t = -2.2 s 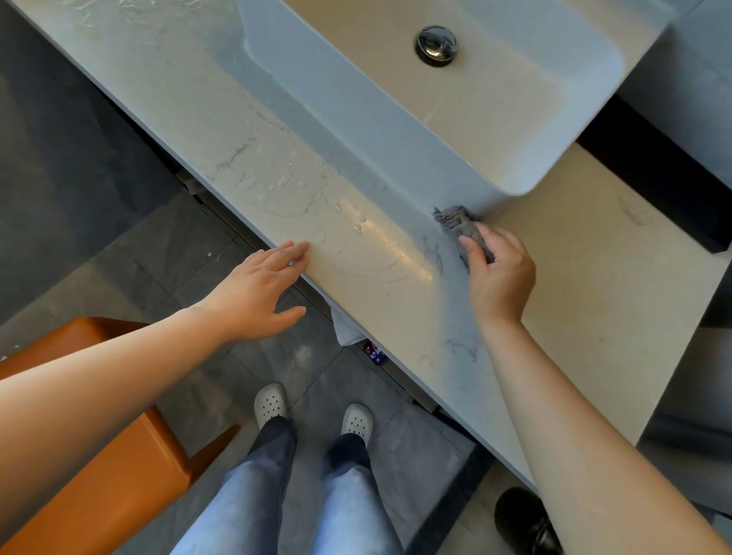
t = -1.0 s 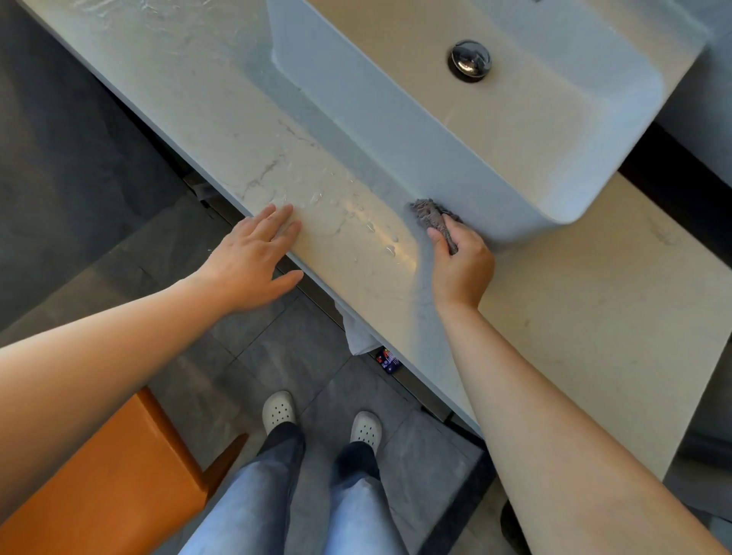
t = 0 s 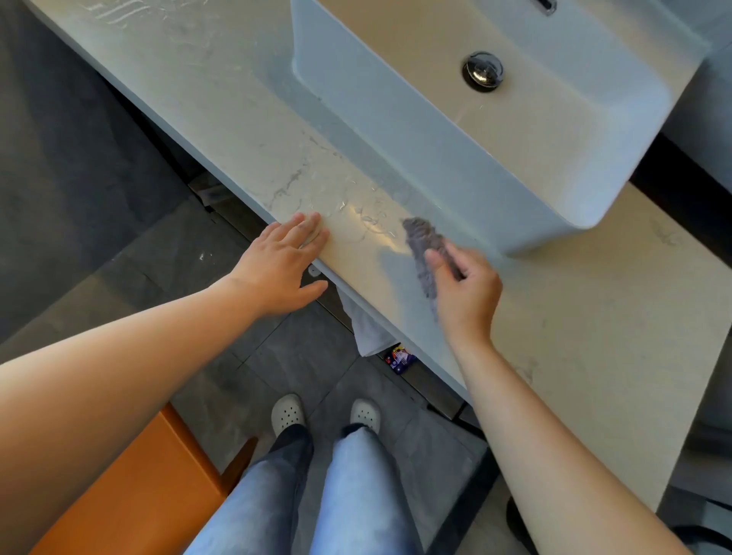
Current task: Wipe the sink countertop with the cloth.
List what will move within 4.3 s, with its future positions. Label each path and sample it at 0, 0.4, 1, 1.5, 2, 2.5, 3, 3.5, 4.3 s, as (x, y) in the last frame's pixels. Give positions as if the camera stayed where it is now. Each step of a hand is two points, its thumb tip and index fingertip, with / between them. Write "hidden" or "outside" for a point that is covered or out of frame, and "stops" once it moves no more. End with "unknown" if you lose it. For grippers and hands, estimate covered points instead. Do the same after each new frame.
small gray cloth: (428, 252) (425, 199) (415, 201) (350, 271) (409, 185) (393, 173) (358, 207) (328, 234) (355, 161)
left hand: (330, 278)/(328, 221) (335, 279)/(328, 222) (324, 234)/(303, 182) (305, 235)/(300, 184) (300, 238)/(299, 189) (300, 235)/(299, 185) (288, 221)/(266, 176) (275, 207)/(235, 147) (274, 209)/(237, 150)
right hand: (429, 255)/(438, 240) (428, 208)/(436, 195) (419, 211)/(425, 198) (352, 282)/(355, 262) (414, 194)/(421, 178) (396, 181)/(402, 168) (361, 220)/(366, 202) (334, 238)/(340, 215) (359, 172)/(365, 161)

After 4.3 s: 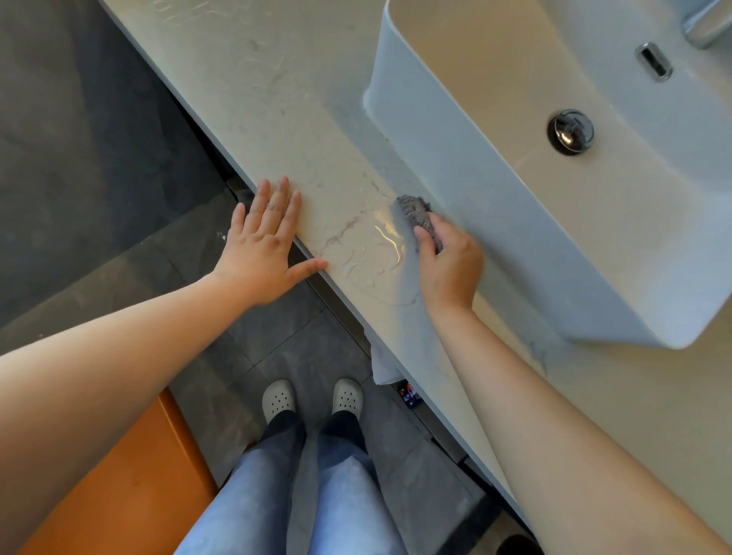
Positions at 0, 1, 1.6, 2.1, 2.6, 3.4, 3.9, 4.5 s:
small gray cloth: (417, 216) (427, 202) (412, 184) (333, 265) (413, 186) (382, 159) (334, 211) (366, 178)
left hand: (325, 261)/(294, 189) (296, 226)/(276, 165) (306, 233)/(281, 169) (282, 222)/(280, 164) (289, 222)/(280, 165) (292, 217)/(279, 164) (256, 184)/(252, 142) (236, 176)/(226, 131)
right hand: (421, 229)/(427, 216) (431, 212)/(440, 195) (414, 193)/(418, 188) (337, 276)/(337, 255) (416, 197)/(423, 181) (388, 171)/(395, 155) (337, 226)/(345, 207) (370, 174)/(383, 153)

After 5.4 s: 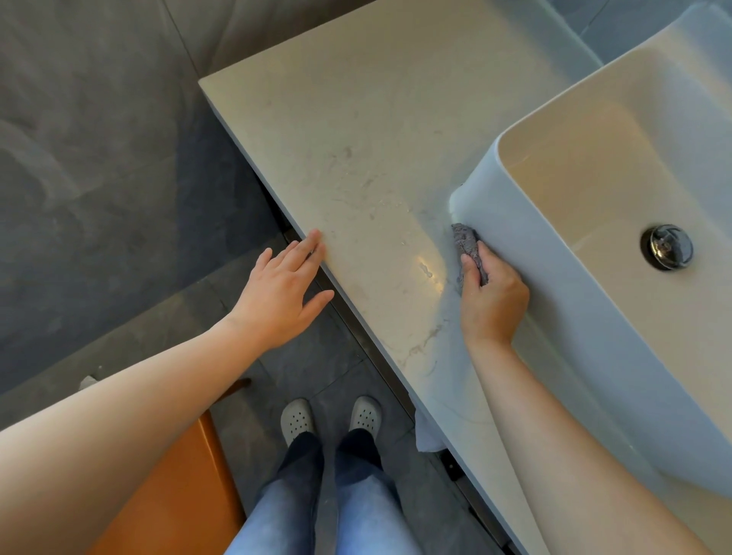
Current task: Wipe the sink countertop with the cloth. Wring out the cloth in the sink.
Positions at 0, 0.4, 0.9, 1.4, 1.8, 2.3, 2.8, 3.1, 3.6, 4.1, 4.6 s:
small gray cloth: (468, 247) (404, 279) (456, 221) (431, 214) (350, 277) (423, 197) (359, 212) (324, 293) (491, 276) outside outside
left hand: (331, 292)/(322, 243) (328, 288)/(322, 241) (325, 284)/(321, 238) (330, 286)/(322, 240) (303, 240)/(297, 195) (305, 245)/(297, 197) (294, 237)/(297, 196) (270, 226)/(278, 200) (461, 216)/(446, 239) outside outside
right hand: (469, 257)/(481, 241) (405, 295)/(413, 273) (459, 234)/(469, 215) (438, 225)/(447, 210) (354, 288)/(359, 265) (429, 206)/(438, 193) (363, 223)/(371, 207) (331, 276)/(325, 262) (483, 252)/(496, 226) outside outside

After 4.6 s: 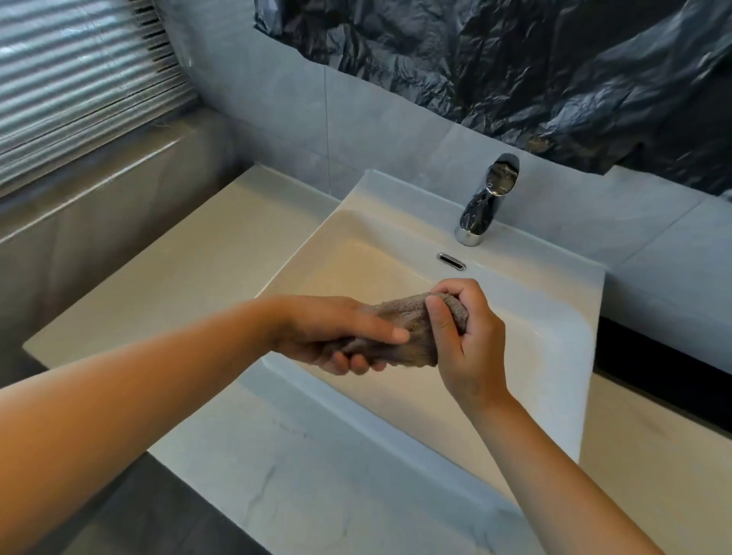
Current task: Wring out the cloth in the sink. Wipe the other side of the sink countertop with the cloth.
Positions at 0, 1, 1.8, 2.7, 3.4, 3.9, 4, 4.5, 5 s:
small gray cloth: (403, 328) (437, 304) (432, 317) (425, 311) (419, 343) (444, 323) (436, 315) (322, 318) (126, 304)
left hand: (413, 347)/(399, 363) (443, 308)/(426, 315) (429, 320)/(426, 299) (419, 278)/(412, 309) (419, 353)/(402, 335) (444, 326)/(431, 303) (440, 323)/(424, 305) (306, 314)/(309, 316) (81, 294)/(98, 317)
right hand: (434, 294)/(429, 294) (467, 293)/(451, 274) (440, 310)/(442, 333) (458, 288)/(450, 322) (436, 324)/(431, 360) (452, 310)/(454, 338) (453, 300)/(455, 329) (341, 307)/(332, 308) (149, 270)/(148, 278)

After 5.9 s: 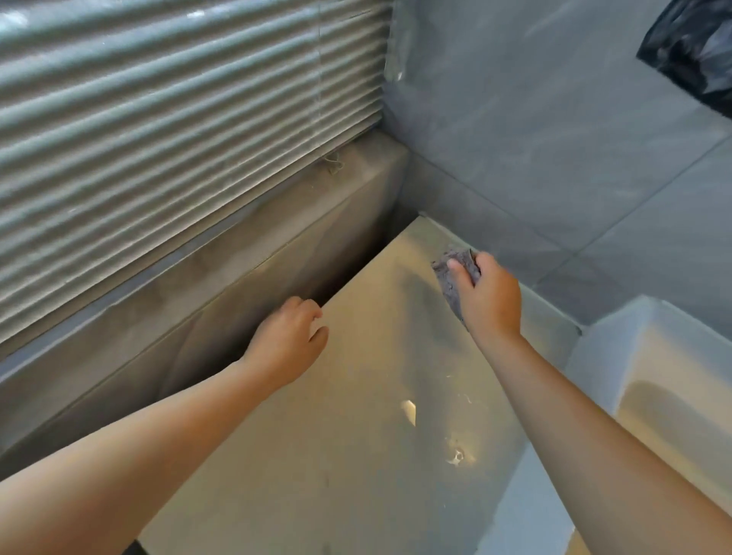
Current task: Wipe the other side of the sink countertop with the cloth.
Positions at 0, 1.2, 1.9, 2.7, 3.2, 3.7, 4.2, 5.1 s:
small gray cloth: (455, 278) (407, 242) (458, 242) (458, 258) (482, 257) (451, 294) (514, 275) (488, 311)
left hand: (325, 323)/(318, 312) (352, 293)/(339, 295) (352, 293)/(339, 295) (351, 292)/(338, 293) (351, 294)/(337, 295) (354, 297)/(344, 281) (382, 340)/(375, 319) (382, 352)/(375, 320)
right hand: (456, 258)/(463, 274) (402, 244)/(407, 254) (463, 249)/(464, 235) (456, 260)/(461, 258) (479, 259)/(489, 254) (451, 298)/(455, 290) (514, 278)/(524, 270) (488, 315)/(492, 310)

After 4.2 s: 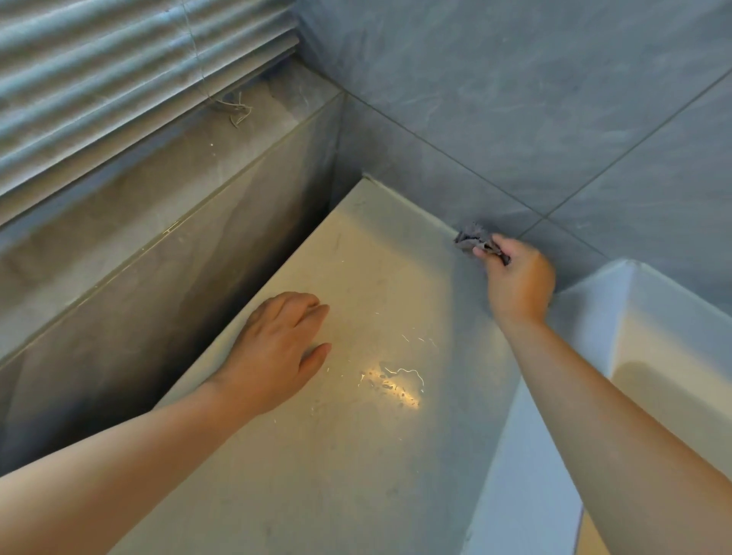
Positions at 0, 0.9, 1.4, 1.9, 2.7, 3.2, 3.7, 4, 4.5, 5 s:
small gray cloth: (479, 245) (452, 293) (506, 271) (502, 276) (536, 271) (517, 279) (471, 346) (448, 381) (478, 313) (412, 343)
left hand: (326, 344)/(317, 314) (327, 358)/(318, 316) stops
right hand: (479, 249)/(490, 238) (452, 299)/(456, 291) (508, 287)/(514, 281) (502, 287)/(506, 285) (540, 286)/(546, 281) (518, 300)/(527, 286) (475, 355)/(476, 339) (459, 383)/(442, 399) (490, 328)/(478, 334) (422, 356)/(409, 350)

